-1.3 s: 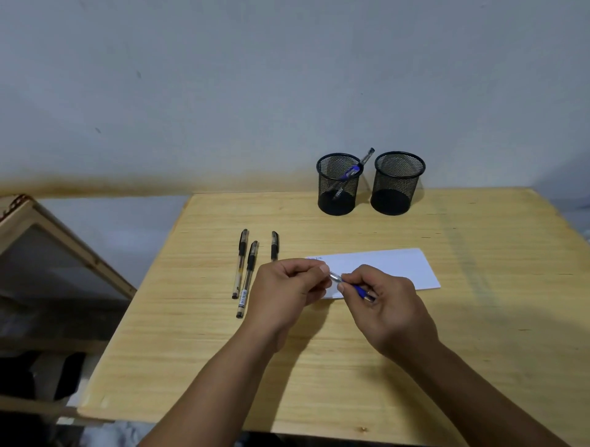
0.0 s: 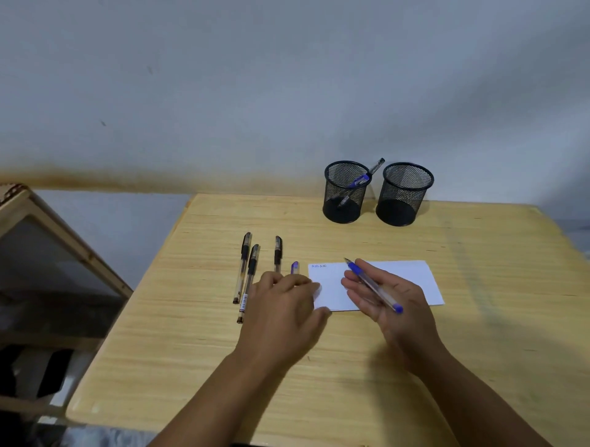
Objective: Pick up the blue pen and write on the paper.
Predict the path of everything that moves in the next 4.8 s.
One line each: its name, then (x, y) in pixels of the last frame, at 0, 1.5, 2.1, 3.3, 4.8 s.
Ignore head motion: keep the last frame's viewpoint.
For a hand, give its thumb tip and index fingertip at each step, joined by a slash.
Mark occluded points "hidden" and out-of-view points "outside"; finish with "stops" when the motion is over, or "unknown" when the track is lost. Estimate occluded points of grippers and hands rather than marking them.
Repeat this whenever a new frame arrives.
blue pen: (375, 287) (376, 250) (376, 250) (376, 249) (440, 284)
left hand: (324, 307)/(319, 289) (324, 311)/(319, 296) (325, 310)/(319, 295) (325, 311)/(318, 295) (282, 268)/(304, 261)
right hand: (361, 290)/(354, 264) (339, 256)/(344, 257) (341, 257)/(347, 256) (342, 256)/(349, 256) (397, 292)/(405, 291)

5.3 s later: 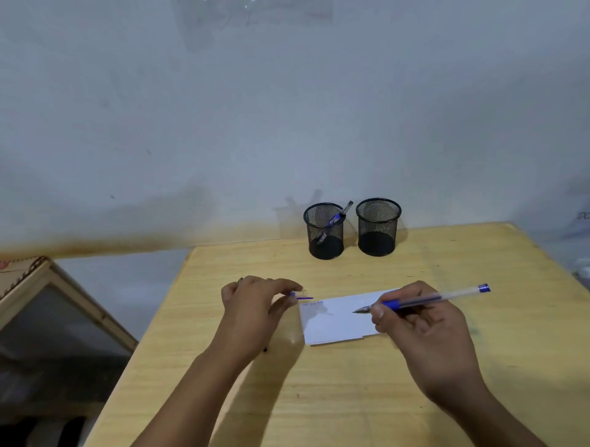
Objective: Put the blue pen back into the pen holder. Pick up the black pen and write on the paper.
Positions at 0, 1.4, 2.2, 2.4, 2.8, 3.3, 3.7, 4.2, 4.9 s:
blue pen: (424, 300) (358, 275) (339, 212) (333, 219) stops
black pen: (268, 307) (268, 307) (268, 307) (268, 307) (268, 307) (268, 307) (270, 315) (323, 339) (345, 353)
blue pen cap: (300, 298) (336, 322) hidden hidden hidden hidden hidden hidden hidden
black pen cap: hidden hidden hidden hidden hidden hidden hidden (291, 328) (315, 352)
left hand: (292, 289)/(301, 286) (341, 331)/(336, 321) (333, 238)/(310, 221) (332, 234)/(312, 220) (319, 243)/(303, 228) (251, 279)/(276, 278) (265, 284)/(272, 280) (287, 327)/(295, 318) (318, 351)/(324, 342)
right hand: (373, 310)/(380, 306) (338, 310)/(348, 303) (354, 201)/(347, 205) (341, 211)/(336, 210) (337, 218)/(333, 203) (259, 313)/(266, 311) (266, 322)/(264, 310) (342, 349)/(332, 343) (324, 355)/(326, 359)

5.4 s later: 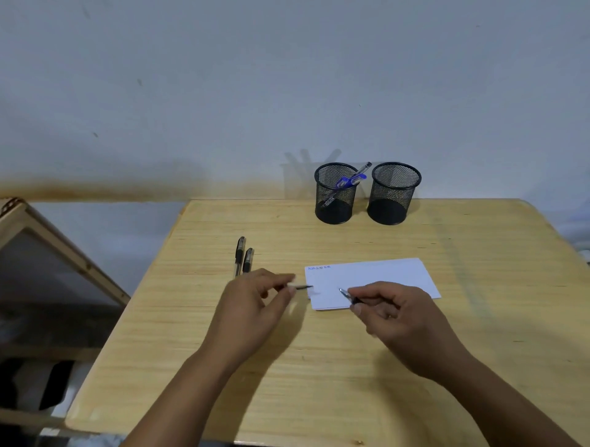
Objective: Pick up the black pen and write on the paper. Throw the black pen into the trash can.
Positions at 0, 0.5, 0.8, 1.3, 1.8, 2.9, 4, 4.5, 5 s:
black pen: (358, 302) (378, 323) (380, 313) (402, 262) (374, 248) (373, 250) (417, 262) (441, 280) (455, 311)
black pen cap: (297, 288) (278, 275) (279, 274) (280, 272) (280, 272) (280, 272) (281, 273) (336, 283) (389, 312)
left hand: (291, 287)/(296, 277) (276, 275)/(282, 268) (294, 294)/(289, 267) (315, 308)/(315, 293) (316, 310)/(314, 293) (317, 310)/(314, 294) (274, 277)/(275, 278) (328, 289)/(334, 281) (380, 317)/(388, 313)
right hand: (355, 309)/(347, 300) (362, 301)/(361, 283) (377, 286)/(358, 272) (366, 263)/(362, 257) (340, 260)/(346, 257) (342, 259)/(348, 261) (378, 267)/(381, 266) (394, 287)/(398, 280) (415, 318)/(420, 308)

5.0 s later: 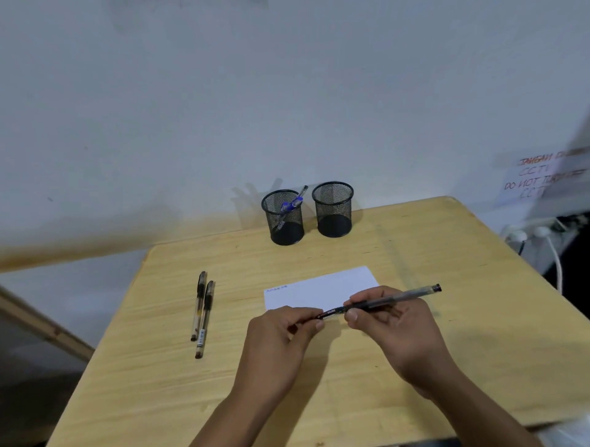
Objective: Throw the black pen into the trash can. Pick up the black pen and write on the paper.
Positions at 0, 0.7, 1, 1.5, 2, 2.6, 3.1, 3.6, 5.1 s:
black pen: (383, 301) (479, 324) outside outside hidden hidden hidden hidden hidden
black pen: (205, 319) (205, 319) (205, 319) (205, 319) (205, 319) (205, 319) (205, 319) (196, 320) (270, 314)
black pen cap: (327, 313) (413, 322) (576, 402) hidden hidden hidden hidden hidden hidden
left hand: (321, 320)/(326, 314) (423, 326)/(431, 320) (557, 391)/(546, 360) outside outside (536, 345)/(528, 314) (290, 300)/(293, 278) (195, 317)/(206, 300) (247, 311)/(251, 305)
right hand: (349, 314)/(350, 304) (444, 324)/(442, 319) outside outside outside outside (355, 310)/(350, 307) (193, 339)/(209, 333) (264, 319)/(269, 318)

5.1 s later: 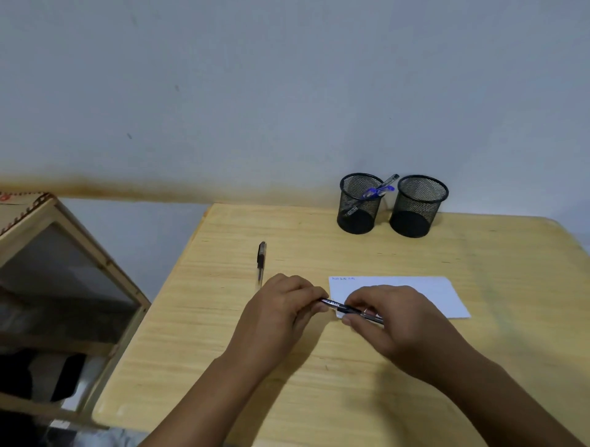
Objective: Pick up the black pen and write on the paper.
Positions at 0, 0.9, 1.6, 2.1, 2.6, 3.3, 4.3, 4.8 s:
black pen: (355, 312) (373, 311) (382, 324) (424, 269) (400, 262) stops
black pen cap: (329, 302) (335, 295) (302, 280) stops
left hand: (325, 301)/(325, 294) (329, 296)/(333, 288) (307, 287)/(302, 266) (344, 318)/(341, 300) stops
right hand: (346, 315)/(348, 314) (362, 312)/(359, 315) (389, 307)/(382, 293) (396, 274)/(391, 266) (367, 271)/(373, 273) (369, 271)/(371, 273) (371, 270)/(375, 273) (372, 272)/(377, 273)

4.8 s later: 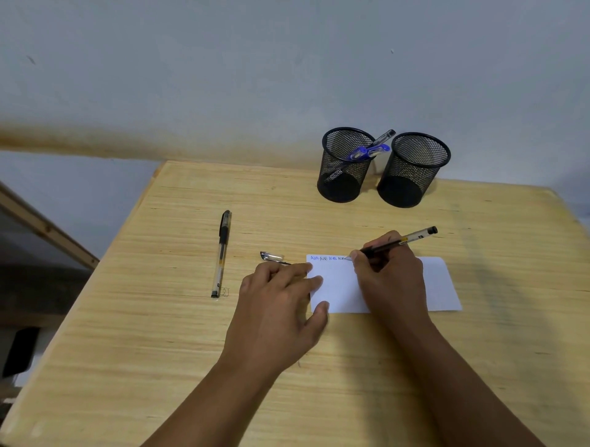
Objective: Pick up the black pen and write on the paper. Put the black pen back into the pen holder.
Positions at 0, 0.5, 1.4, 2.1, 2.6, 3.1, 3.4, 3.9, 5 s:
black pen: (393, 243) (393, 246) (455, 285) (455, 292) (427, 311) (408, 277) (438, 200) (452, 155) (448, 158)
black pen cap: (273, 257) (273, 257) (279, 263) (308, 280) (325, 298) (335, 296) (396, 251) hidden hidden
left hand: (323, 304)/(318, 282) (323, 305)/(318, 283) (296, 270)/(298, 252) (300, 288)/(311, 278) (324, 311)/(330, 296) (334, 309)/(338, 296) (385, 260)/(383, 239) (440, 191)/(401, 179) (324, 218)/(317, 197)
right hand: (356, 249)/(361, 251) (355, 251)/(360, 251) (398, 277)/(404, 281) (385, 295)/(394, 291) (356, 314)/(368, 307) (354, 294)/(360, 287) (413, 230)/(426, 227) (478, 154)/(467, 160) (341, 223)/(333, 217)

